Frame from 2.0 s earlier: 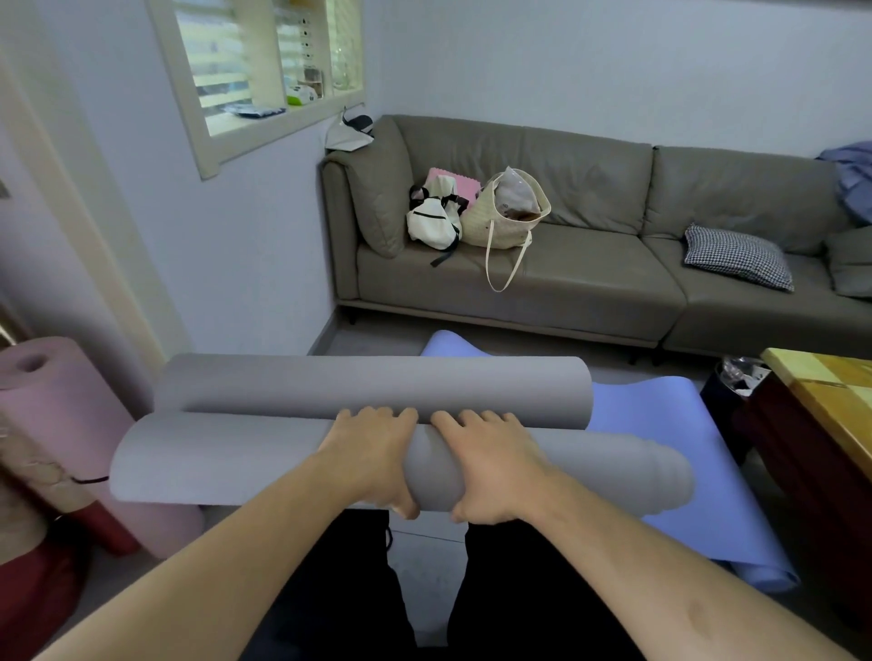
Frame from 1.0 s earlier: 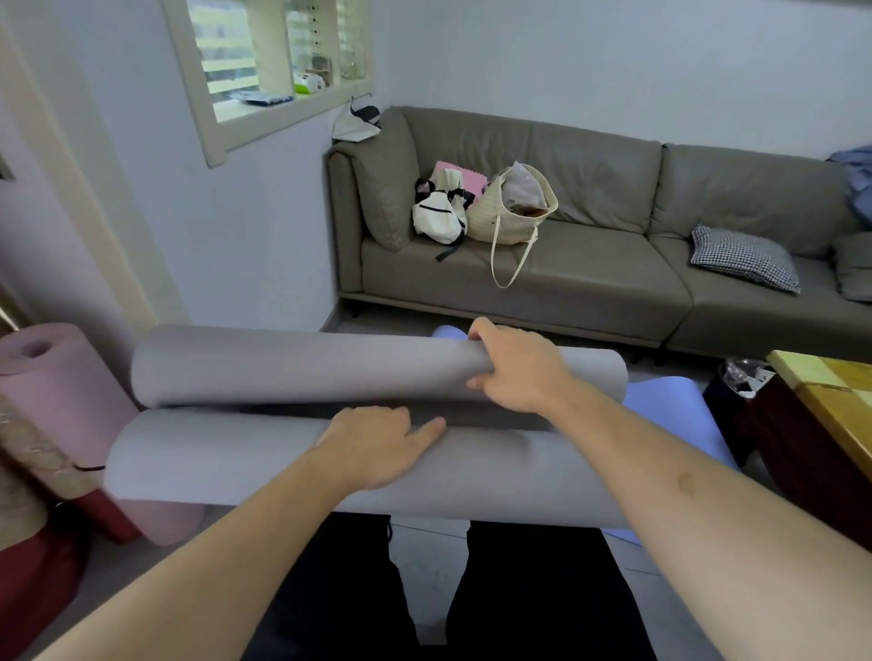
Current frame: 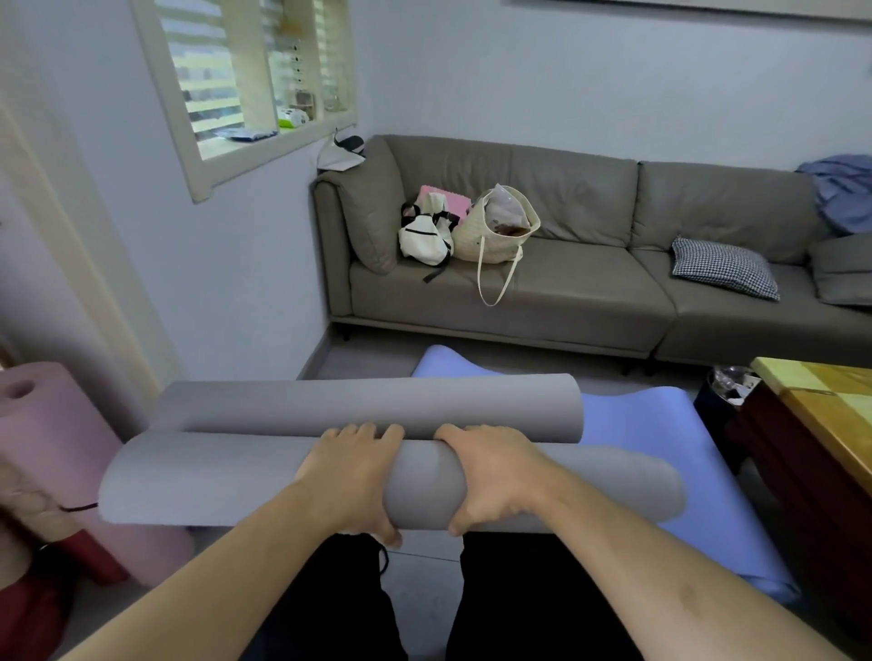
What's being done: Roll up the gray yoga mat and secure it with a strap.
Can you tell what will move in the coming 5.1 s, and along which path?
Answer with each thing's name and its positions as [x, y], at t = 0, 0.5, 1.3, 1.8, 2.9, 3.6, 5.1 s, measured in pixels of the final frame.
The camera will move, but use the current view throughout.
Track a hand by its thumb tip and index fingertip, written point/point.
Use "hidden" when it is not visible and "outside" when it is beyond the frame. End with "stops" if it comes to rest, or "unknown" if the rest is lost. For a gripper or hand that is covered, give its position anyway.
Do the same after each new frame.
gray yoga mat: [395, 463] [387, 469] [392, 473] [378, 470] [386, 457] [386, 451] [391, 456]
left hand: [399, 548]/[395, 453] [400, 539]/[391, 467] [404, 545]/[398, 469] [434, 535]/[397, 434] [396, 520]/[409, 385] [380, 504]/[406, 387] [394, 533]/[398, 433]
right hand: [453, 535]/[441, 457] [462, 533]/[426, 439] [453, 433]/[459, 363] [452, 392]/[458, 372] [447, 518]/[434, 426] [447, 510]/[434, 438] [443, 524]/[429, 429]

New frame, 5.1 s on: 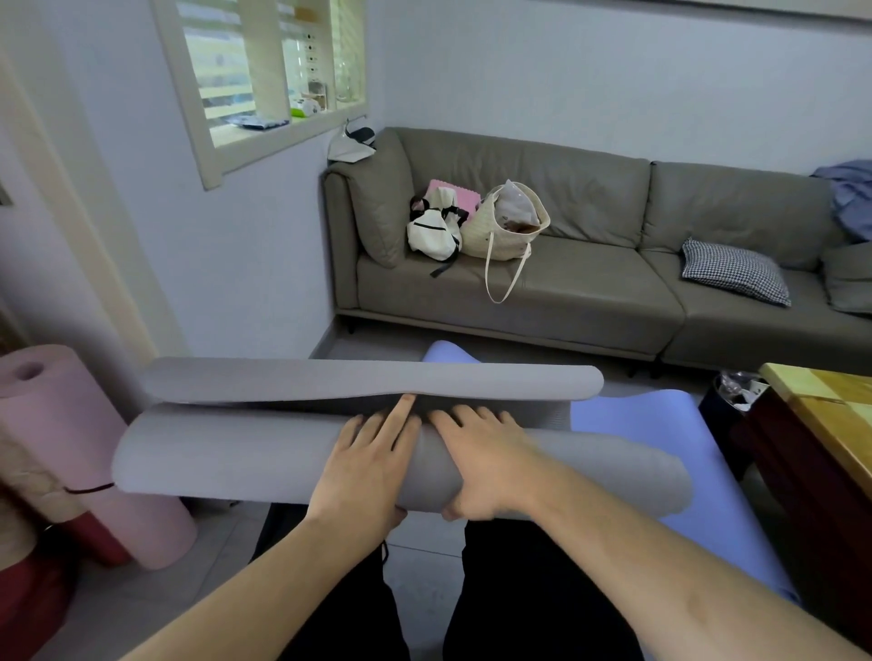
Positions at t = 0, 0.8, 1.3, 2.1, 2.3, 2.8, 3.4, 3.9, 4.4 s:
left hand: [399, 526]/[405, 427] [401, 536]/[404, 436] [398, 521]/[402, 425] [392, 533]/[396, 438] [391, 524]/[396, 431] [400, 543]/[404, 436] [399, 539]/[404, 450] [384, 536]/[398, 470] [404, 534]/[406, 458]
right hand: [448, 519]/[436, 423] [456, 533]/[435, 417] [447, 511]/[434, 411] [453, 512]/[440, 413] [450, 501]/[442, 405] [462, 509]/[443, 416] [457, 409]/[450, 393] [485, 416]/[478, 419] [465, 512]/[459, 416]

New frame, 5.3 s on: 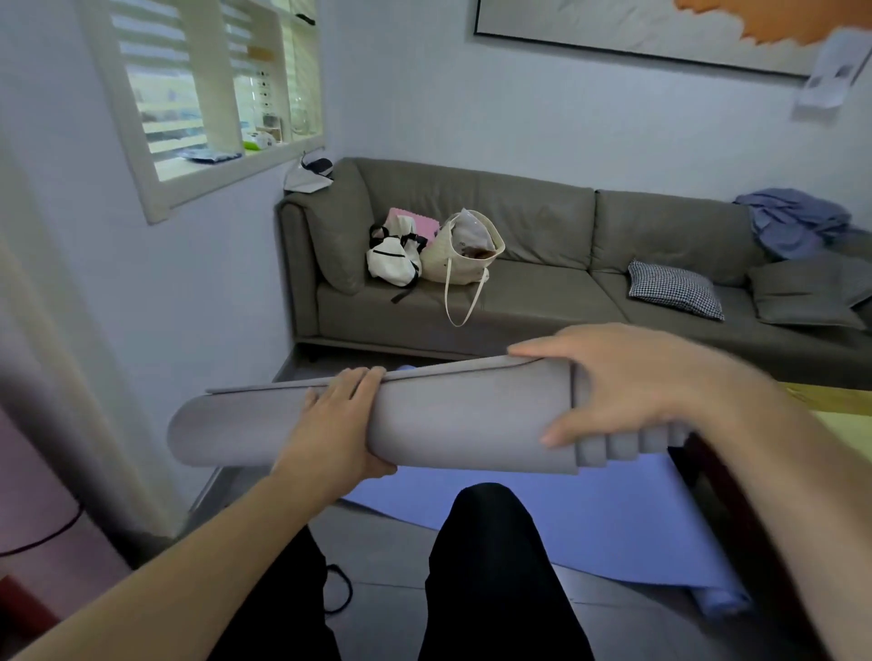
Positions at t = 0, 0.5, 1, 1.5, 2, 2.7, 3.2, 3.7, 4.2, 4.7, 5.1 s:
gray yoga mat: [416, 420] [428, 422] [430, 443] [413, 470] [398, 457] [387, 465] [390, 459] [381, 473] [389, 470] [387, 464] [379, 467]
left hand: [394, 470]/[382, 368] [397, 486]/[389, 401] [438, 501]/[417, 398] [436, 484]/[413, 421] [425, 464]/[396, 402] [406, 460]/[407, 412] [398, 462]/[398, 402] [372, 401]/[384, 412] [373, 396]/[378, 409] [381, 400]/[377, 402] [370, 404]/[371, 401]
right hand: [542, 445]/[499, 343] [548, 416]/[523, 343] [433, 413]/[430, 364] [400, 428]/[407, 415] [381, 377]/[398, 399] [369, 397]/[384, 404] [386, 379]/[385, 405] [394, 387]/[393, 412] [410, 388]/[407, 413] [405, 391]/[403, 413] [400, 390]/[404, 413]

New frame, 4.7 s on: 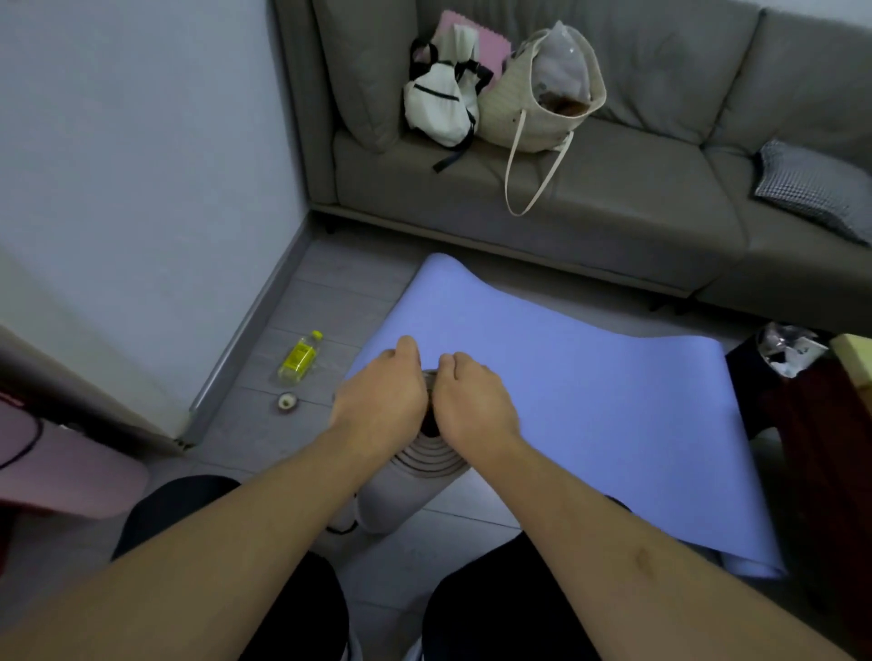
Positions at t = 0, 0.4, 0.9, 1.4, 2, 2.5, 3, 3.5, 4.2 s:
gray yoga mat: [416, 466] [404, 474] [370, 472] [407, 487] [417, 461] [425, 452] [476, 431] [459, 424] [397, 427]
left hand: [414, 367]/[408, 368] [397, 374]/[399, 366] [362, 367]/[362, 374] [384, 376]/[387, 398] [402, 360]/[395, 369] [411, 410]/[402, 373] [374, 390]/[381, 363] [370, 380]/[375, 352] [358, 407]/[377, 372]
right hand: [451, 354]/[444, 384] [445, 358]/[446, 387] [375, 413]/[400, 400] [421, 442]/[427, 412] [444, 359]/[450, 380] [441, 365]/[439, 392] [366, 470]/[404, 338] [345, 454]/[392, 338] [349, 463]/[360, 350]

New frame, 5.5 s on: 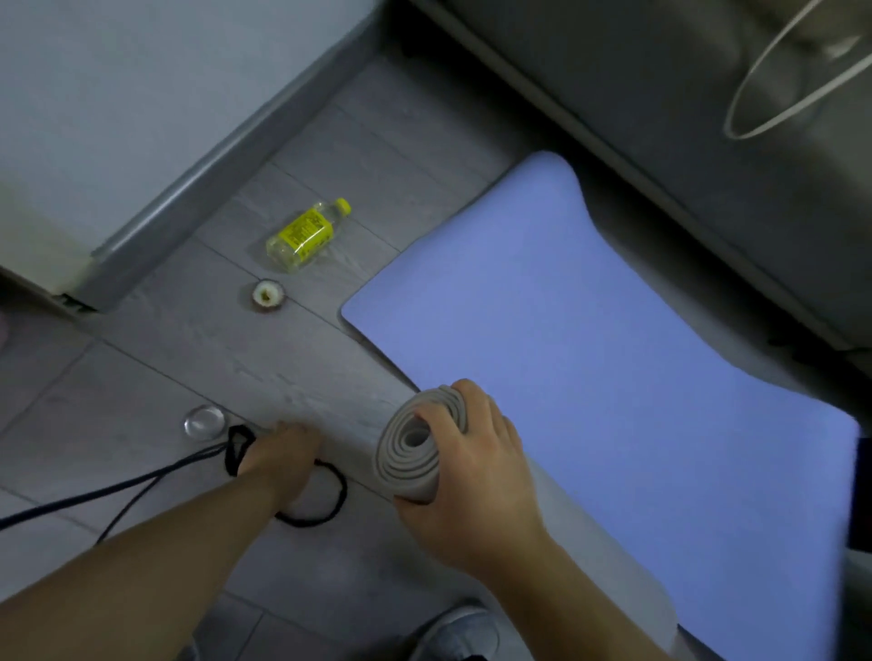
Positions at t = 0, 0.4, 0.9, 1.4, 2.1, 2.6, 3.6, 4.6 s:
gray yoga mat: [525, 511] [580, 509] hidden hidden hidden outside hidden hidden
black elastic loop strap: [313, 493] [412, 427] hidden hidden hidden hidden hidden hidden
left hand: [291, 456]/[308, 434] [396, 377]/[399, 379] unknown
right hand: [406, 490]/[419, 427] [519, 565]/[539, 445] unknown

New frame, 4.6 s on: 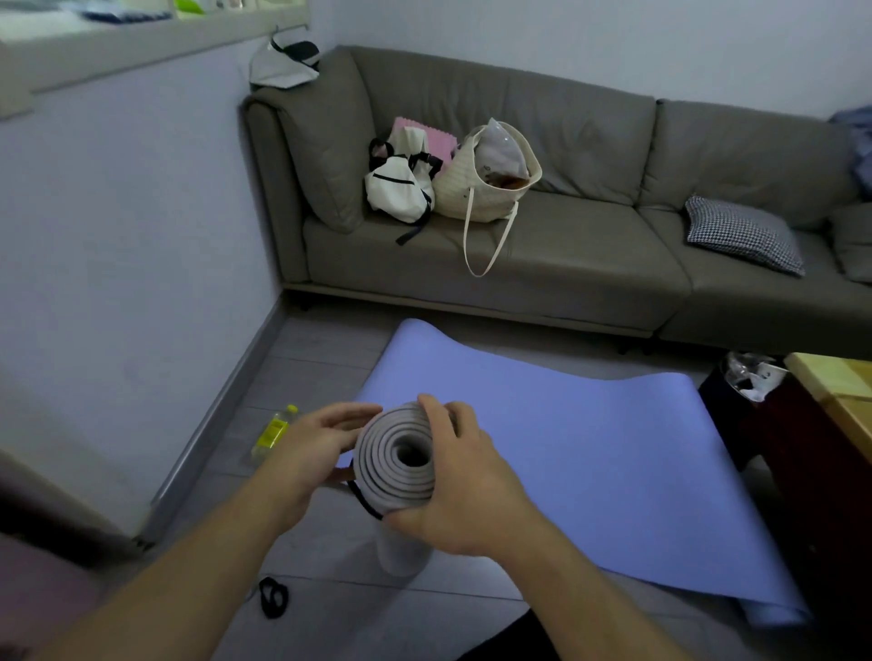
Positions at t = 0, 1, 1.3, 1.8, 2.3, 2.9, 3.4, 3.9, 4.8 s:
gray yoga mat: [402, 484] [400, 483] [424, 473] [405, 471] [379, 470] [425, 502] [439, 475] [458, 410] [445, 379]
black elastic loop strap: [362, 497] [370, 531] [406, 494] [417, 483] [410, 443] [418, 499] [423, 463] [444, 447] [425, 401]
left hand: [365, 426]/[376, 415] [336, 501]/[335, 504] [406, 543]/[388, 454] [418, 469]/[387, 375] [441, 412]/[369, 274] [488, 293]/[422, 203] [343, 368]/[326, 401] [458, 557]/[390, 385] [492, 482]/[391, 311]
right hand: [381, 515]/[420, 392] [405, 526]/[418, 410] [409, 485]/[451, 386] [468, 409]/[457, 438] [476, 390]/[475, 428] [394, 452]/[490, 270] [424, 448]/[513, 272] [493, 299]/[599, 206] [515, 442]/[522, 453]

